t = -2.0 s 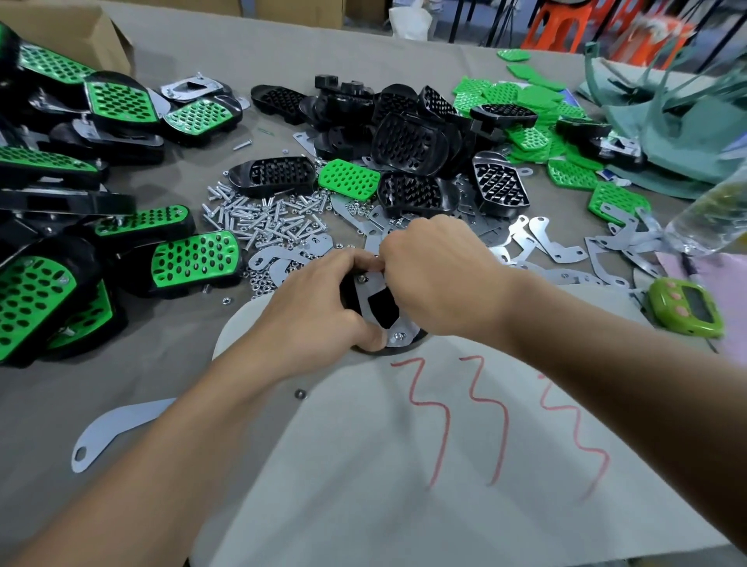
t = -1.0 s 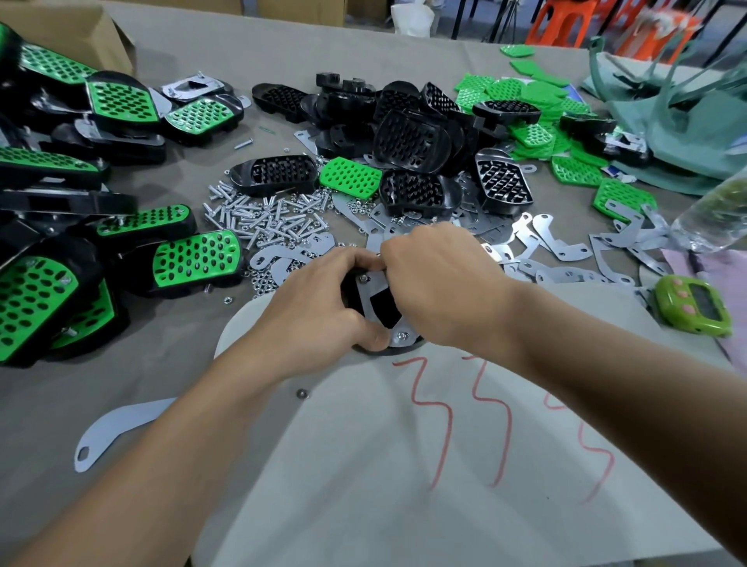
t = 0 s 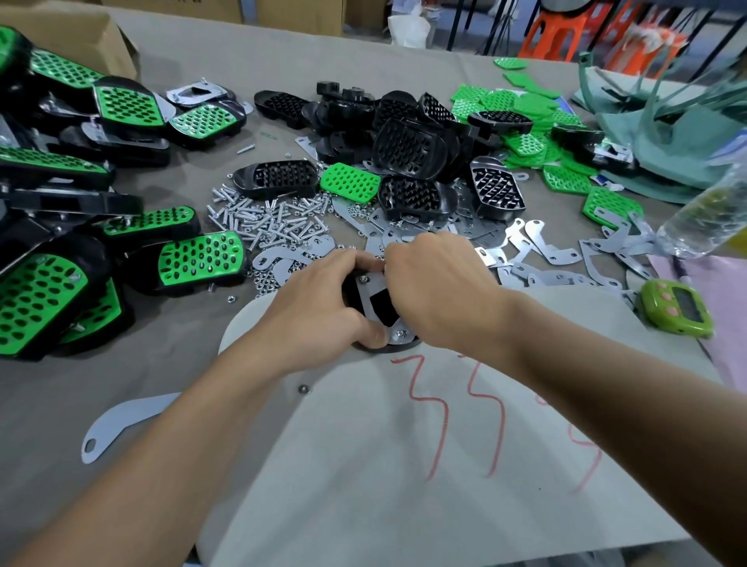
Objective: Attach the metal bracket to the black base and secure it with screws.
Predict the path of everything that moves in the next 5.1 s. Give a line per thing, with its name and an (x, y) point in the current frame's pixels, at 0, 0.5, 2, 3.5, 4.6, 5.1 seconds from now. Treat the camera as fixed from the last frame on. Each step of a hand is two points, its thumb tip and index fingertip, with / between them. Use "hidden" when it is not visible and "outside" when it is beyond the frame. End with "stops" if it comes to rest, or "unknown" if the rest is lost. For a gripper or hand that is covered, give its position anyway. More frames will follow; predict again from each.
black base with metal bracket: (381, 306) (380, 306) (367, 316) (409, 287) (411, 292) (399, 286)
left hand: (387, 338)/(387, 266) (386, 339)/(386, 270) (369, 341)/(374, 243) (409, 296)/(393, 270) (401, 304)/(388, 282) (396, 296)/(383, 280)
right hand: (409, 278)/(407, 276) (408, 272)/(397, 265) (360, 287)/(357, 276) (403, 309)/(411, 252) (406, 298)/(407, 259) (432, 324)/(388, 272)

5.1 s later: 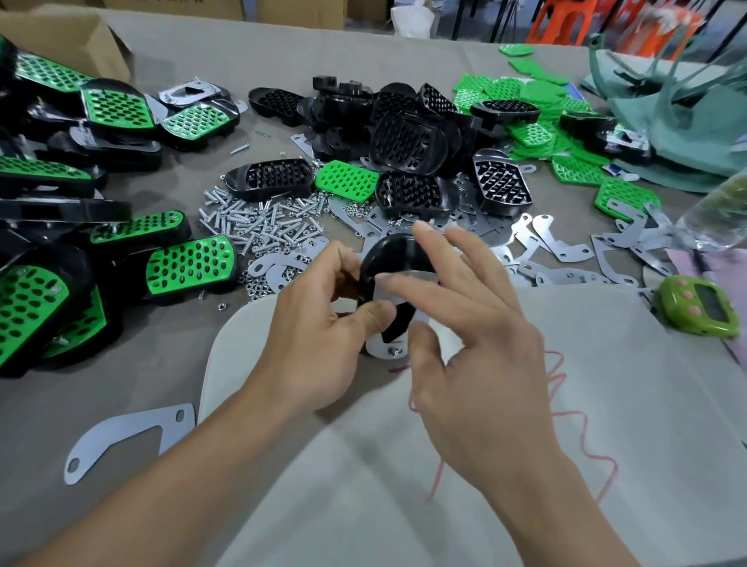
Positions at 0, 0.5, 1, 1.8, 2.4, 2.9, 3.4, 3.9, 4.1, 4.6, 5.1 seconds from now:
black base with metal bracket: (394, 292) (395, 293) (394, 293) (394, 283) (387, 281) (381, 276) (363, 266) (346, 240) (343, 228) (369, 217) (399, 207)
left hand: (391, 303)/(378, 285) (388, 302)/(377, 280) (390, 299)/(375, 280) (405, 301)/(388, 279) (393, 304)/(379, 273) (388, 289)/(369, 277) (368, 282)/(352, 270) (342, 272)/(332, 252) (350, 253)/(337, 239) (370, 248)/(360, 225) (392, 232)/(392, 211)
right hand: (431, 333)/(380, 279) (421, 363)/(375, 285) (418, 367)/(379, 281) (414, 294)/(411, 316) (409, 289)/(397, 312) (399, 283)/(389, 296) (380, 279)/(372, 289) (362, 269)/(348, 278) (363, 245)/(354, 262) (386, 235)/(372, 230) (416, 228)/(411, 240)

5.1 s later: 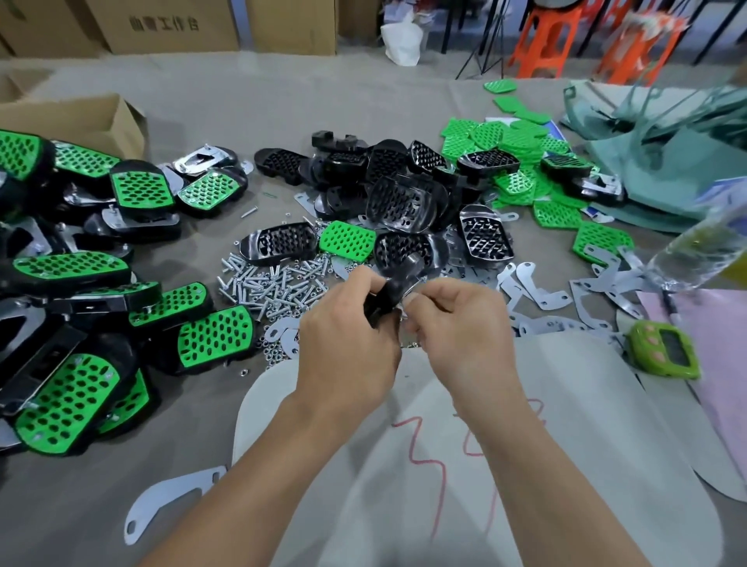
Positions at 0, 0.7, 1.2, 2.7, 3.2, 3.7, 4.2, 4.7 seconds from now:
black base with metal bracket: (394, 289) (389, 287) (401, 318) (417, 334) (413, 332) (417, 333) (413, 330) (411, 342)
left hand: (390, 310)/(389, 295) (377, 312)/(375, 290) (402, 330)/(387, 314) (420, 358)/(429, 332) (415, 357)/(428, 341) (420, 355)/(430, 345) (401, 329)/(404, 315) (413, 361)/(420, 315)
right hand: (410, 305)/(406, 318) (401, 301)/(397, 297) (426, 318)/(430, 308) (448, 332)/(453, 358) (447, 332)/(446, 359) (452, 335)/(441, 346) (450, 341)/(434, 327) (441, 336)/(439, 302)

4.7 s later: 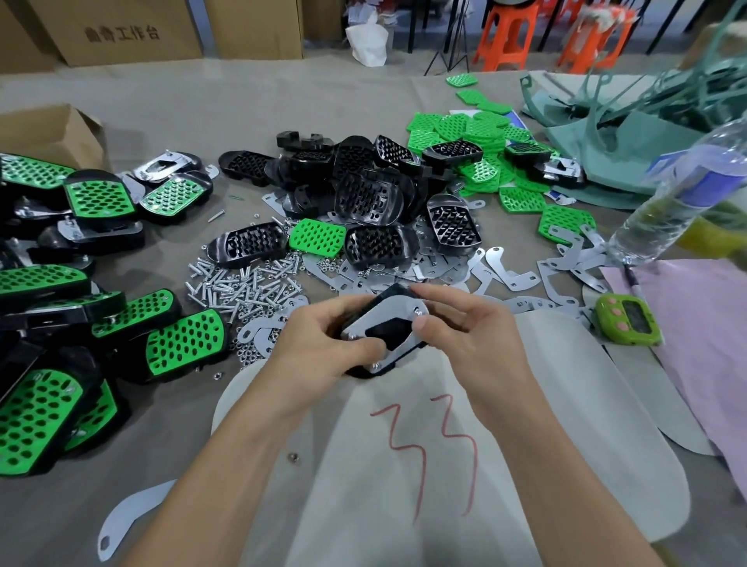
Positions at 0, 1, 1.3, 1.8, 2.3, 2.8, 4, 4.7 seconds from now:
black base with metal bracket: (383, 330) (375, 328) (375, 331) (375, 336) (364, 308) (361, 299) (361, 315) (368, 294)
left hand: (385, 348)/(390, 303) (385, 301)/(387, 309) (387, 314)/(397, 302) (397, 324)/(399, 314) (379, 304)/(378, 292) (381, 296)/(379, 286) (379, 307)/(372, 288) (376, 307)/(368, 277)
right hand: (411, 321)/(407, 288) (397, 322)/(390, 293) (398, 318)/(388, 296) (395, 323)/(392, 293) (429, 321)/(391, 289) (410, 329)/(375, 267) (384, 302)/(385, 310) (391, 298)/(386, 313)

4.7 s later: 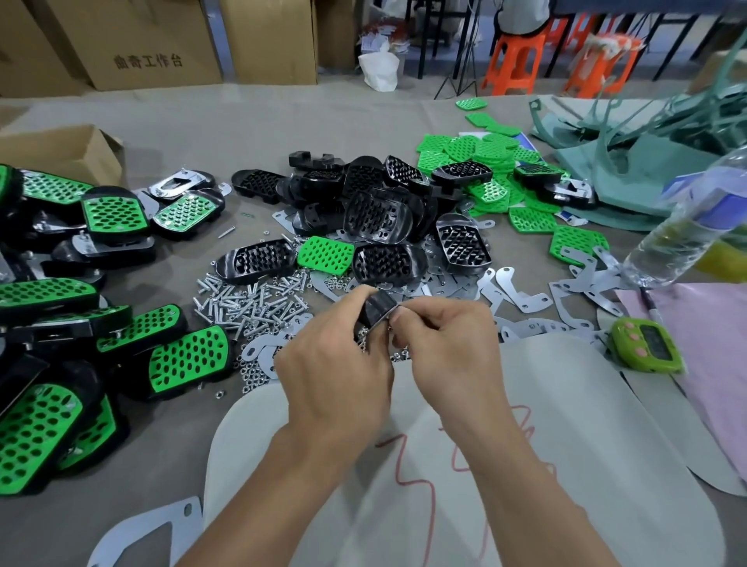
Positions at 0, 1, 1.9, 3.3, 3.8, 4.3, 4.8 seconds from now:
black base with metal bracket: (376, 313) (398, 309) (402, 328) (380, 331) (372, 332) (387, 356) (389, 353)
left hand: (383, 326)/(376, 296) (392, 325)/(396, 293) (384, 347)/(407, 307) (366, 330)/(382, 303) (381, 345)/(383, 326) (397, 344)/(403, 321) (383, 321)/(393, 317)
right hand: (399, 317)/(393, 333) (412, 317)/(402, 328) (401, 344)/(404, 350) (388, 341)/(387, 349) (395, 336)/(389, 358) (406, 349)/(391, 320) (400, 355)/(390, 331)

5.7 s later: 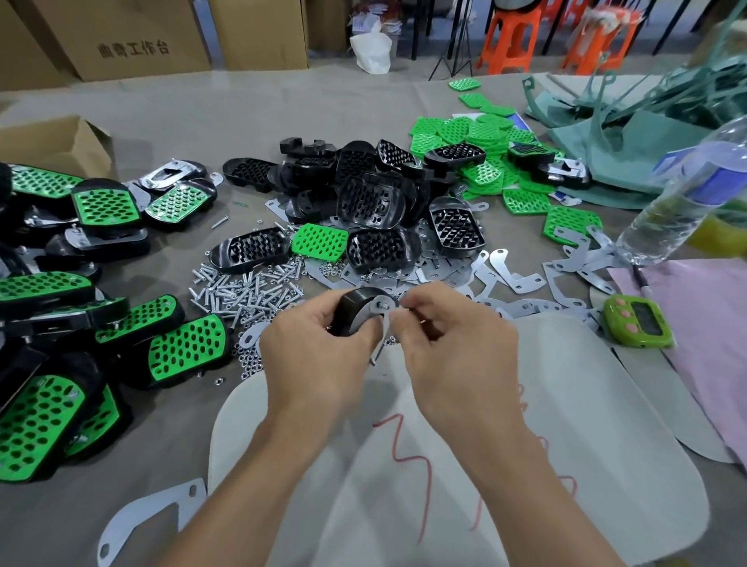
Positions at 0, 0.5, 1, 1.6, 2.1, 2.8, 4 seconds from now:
black base with metal bracket: (363, 316) (370, 321) (378, 322) (382, 326) (372, 342) (366, 325) (389, 336)
left hand: (380, 316)/(371, 298) (383, 319)/(368, 319) (379, 299)/(371, 320) (391, 324)/(390, 317) (372, 326)/(394, 317) (343, 282)/(368, 290) (360, 322)/(382, 311)
right hand: (393, 309)/(403, 306) (401, 318)/(398, 333) (396, 321)/(389, 334) (405, 326)/(401, 339) (395, 323)/(377, 303) (375, 334)/(365, 310) (409, 358)/(404, 319)

